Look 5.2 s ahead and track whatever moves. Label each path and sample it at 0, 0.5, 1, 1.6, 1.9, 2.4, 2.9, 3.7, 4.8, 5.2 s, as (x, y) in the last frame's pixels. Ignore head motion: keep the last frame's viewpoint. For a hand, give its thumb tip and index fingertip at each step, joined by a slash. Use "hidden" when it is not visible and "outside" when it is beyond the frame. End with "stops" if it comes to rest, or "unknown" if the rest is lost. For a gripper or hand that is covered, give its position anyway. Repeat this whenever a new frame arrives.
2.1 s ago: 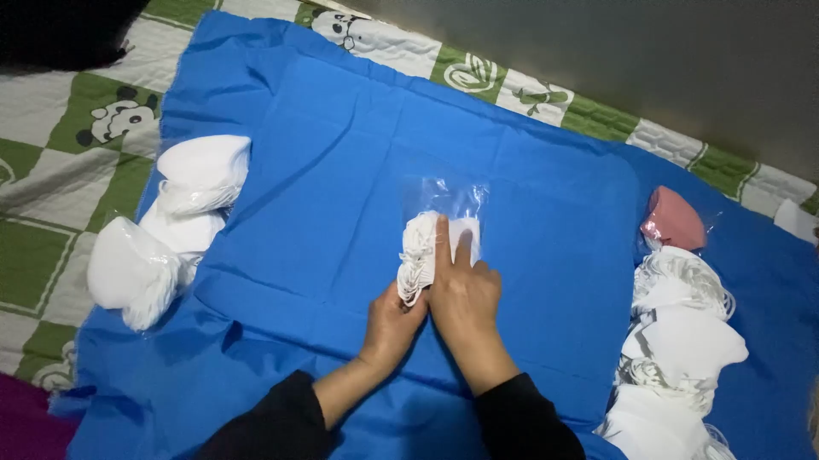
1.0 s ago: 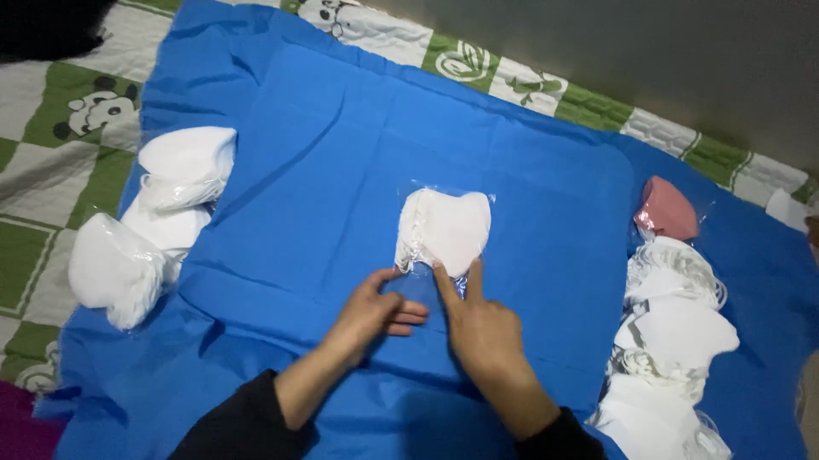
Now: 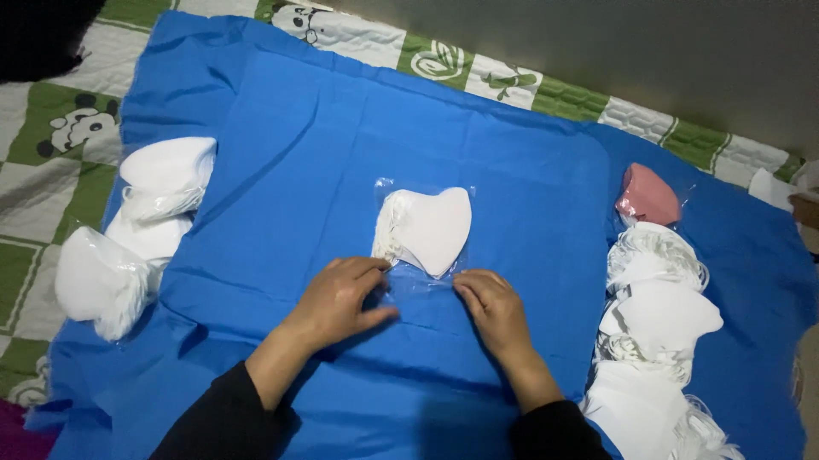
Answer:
white masks in a clear plastic bag: (424, 231) (422, 234) (421, 247) (91, 165) (155, 191) (147, 204) stops
stack of white face masks: (660, 322) (660, 322) (660, 322) (660, 322) (660, 322) (660, 322) (660, 322) (654, 317) (526, 335) (526, 335)
left hand: (391, 313)/(382, 289) (378, 257)/(369, 256) (397, 271)/(377, 257) (93, 241)/(62, 200) (181, 253)/(177, 219) (378, 290)/(384, 249) (387, 294)/(400, 275) stops
right hand: (458, 287)/(453, 285) (456, 265)/(453, 272) (447, 278)/(456, 279) (499, 295)/(487, 296) (517, 308)/(503, 297) (635, 323)/(660, 305) (654, 302)/(638, 264) (667, 328)/(653, 293) (586, 357)/(568, 327) (532, 333)/(561, 302)

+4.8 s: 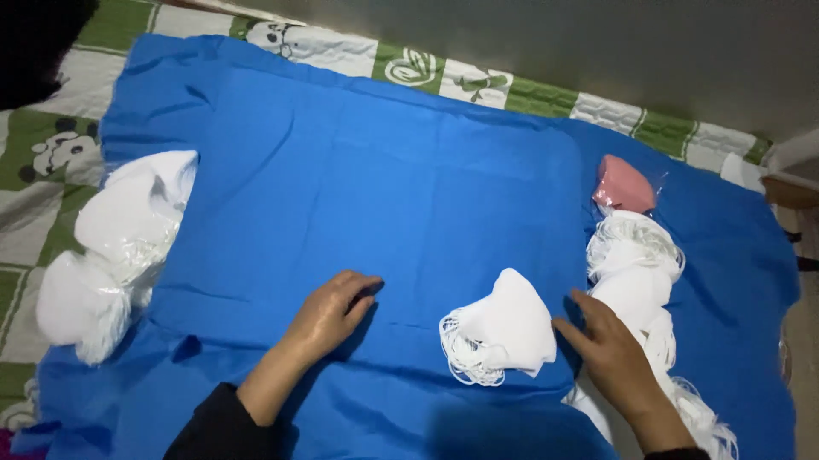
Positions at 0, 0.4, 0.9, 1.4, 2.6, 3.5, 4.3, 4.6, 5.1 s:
white face mask: hidden hidden (500, 312) (358, 279) (388, 268) stops
white face mask: hidden hidden hidden hidden hidden hidden (499, 318) (493, 341) (422, 302)
left hand: (369, 303)/(377, 282) (372, 302)/(379, 281) (386, 313)/(390, 283) (350, 280)/(354, 272) (341, 268)/(346, 251) (354, 264)/(359, 252) (370, 282)/(376, 272) (404, 316)/(406, 276) (368, 284)/(375, 265)
right hand: (567, 349)/(547, 320) (513, 329)/(540, 296) (515, 331)/(531, 328) (423, 300)/(420, 274) (423, 290)/(424, 263) (516, 329)/(540, 302) (513, 330)/(539, 301) (513, 330)/(508, 323) (449, 299)/(445, 282)

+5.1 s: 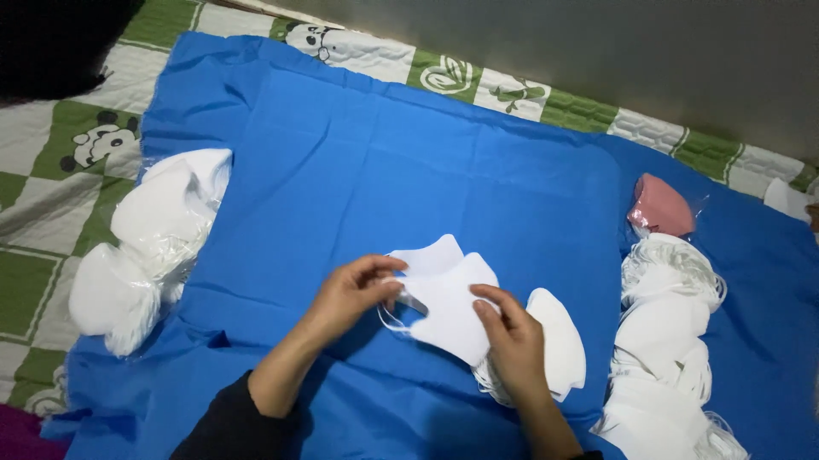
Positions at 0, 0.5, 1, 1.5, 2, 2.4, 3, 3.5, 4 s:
white face mask: (452, 308) (429, 276) (425, 276) (432, 276) stops
white face mask: hidden hidden hidden hidden hidden (526, 334) (523, 334) (487, 371) (484, 365)
left hand: (398, 286)/(405, 269) (373, 273)/(381, 256) (370, 271)/(376, 254) (377, 270)/(374, 250) (405, 302)/(412, 290) (443, 355)/(455, 341) (447, 366)/(463, 352) (453, 362)/(462, 330) (448, 351)/(444, 347)
right hand: (478, 307)/(474, 290) (451, 290)/(452, 263) (449, 289)/(452, 263) (496, 291)/(501, 260) (543, 355)/(571, 321) (542, 354)/(562, 319) (542, 350)/(558, 308) (505, 351)/(507, 329) (511, 350)/(505, 345)

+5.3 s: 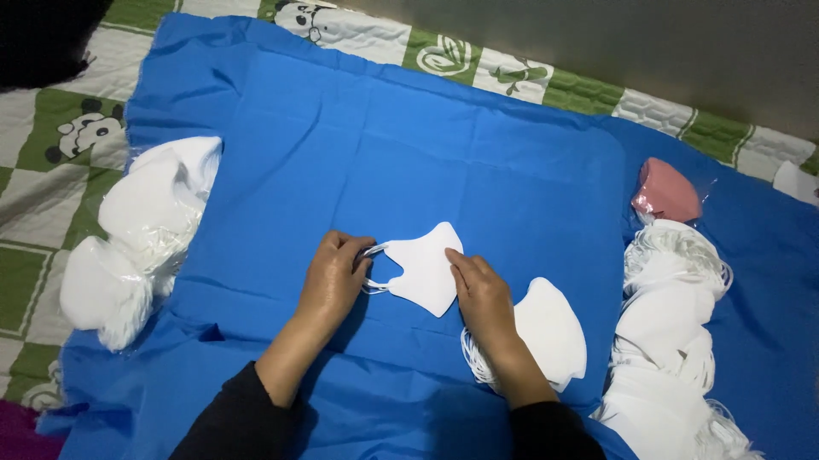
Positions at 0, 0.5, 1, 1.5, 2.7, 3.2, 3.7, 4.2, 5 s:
white face mask: hidden hidden hidden (526, 329) (445, 314) (424, 272) (422, 270) (422, 269) (431, 267)
left hand: (366, 263)/(371, 243) (368, 264)/(376, 246) (381, 265)/(381, 245) (446, 363)/(458, 358) (406, 307)/(412, 282) (371, 257)/(378, 241) (368, 259)/(378, 245) (366, 254)/(378, 246) (385, 281)/(393, 265)
right hand: (454, 268)/(446, 250) (458, 269)/(447, 252) (518, 290)/(519, 258) (540, 336)/(566, 303) (466, 328)/(471, 298) (450, 291)/(460, 249) (447, 289)/(453, 252) (446, 286)/(452, 252) (539, 333)/(564, 302)

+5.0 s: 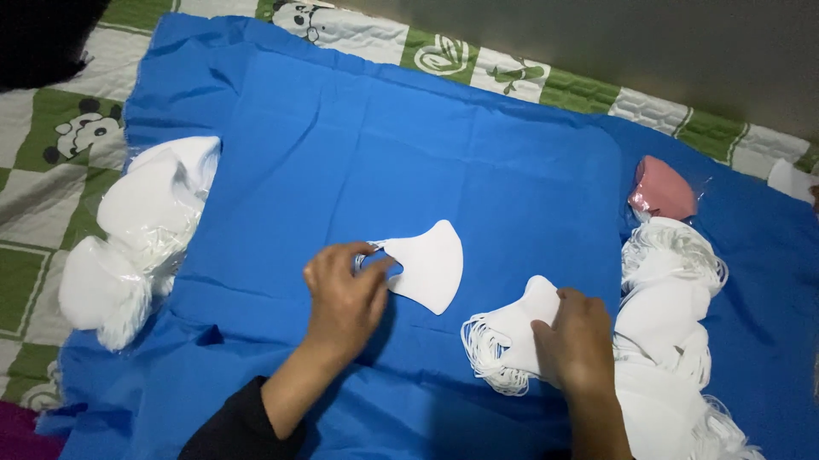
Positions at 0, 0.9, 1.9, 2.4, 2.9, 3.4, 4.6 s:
white face mask: (523, 323) (501, 340) (424, 264) stops
white face mask: hidden hidden hidden hidden hidden (528, 323) (460, 318)
left hand: (383, 277)/(391, 261) (437, 335)/(444, 289) (363, 259)/(366, 243) (363, 259)/(365, 241) (364, 258)/(357, 233) (437, 346)/(445, 339) (430, 324)/(428, 323)
right hand: (537, 328)/(563, 297) (509, 337)/(512, 328) (454, 287)/(464, 252) (449, 288)/(451, 257) (448, 287)/(449, 256) (544, 326)/(571, 297) (482, 330)/(482, 313)

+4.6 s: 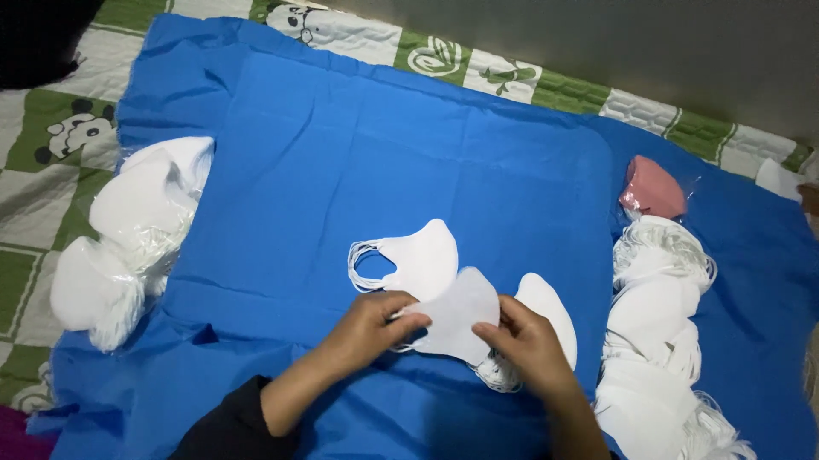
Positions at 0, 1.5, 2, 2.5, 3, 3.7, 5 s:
white face mask: (456, 317) (419, 265) stops
white face mask: hidden hidden hidden (526, 323) (520, 324) (476, 334) (458, 292)
left hand: (426, 323)/(424, 322) (361, 260)/(369, 242) (366, 263)/(361, 230) (441, 364)/(452, 356) (437, 370)/(449, 359) (431, 327)/(434, 325) (400, 292)/(403, 266)
right hand: (477, 328)/(477, 312) (449, 278)/(451, 252) (478, 279)/(491, 245) (542, 332)/(562, 301) (537, 329)/(558, 301) (509, 321)/(504, 315) (490, 308)/(490, 284)

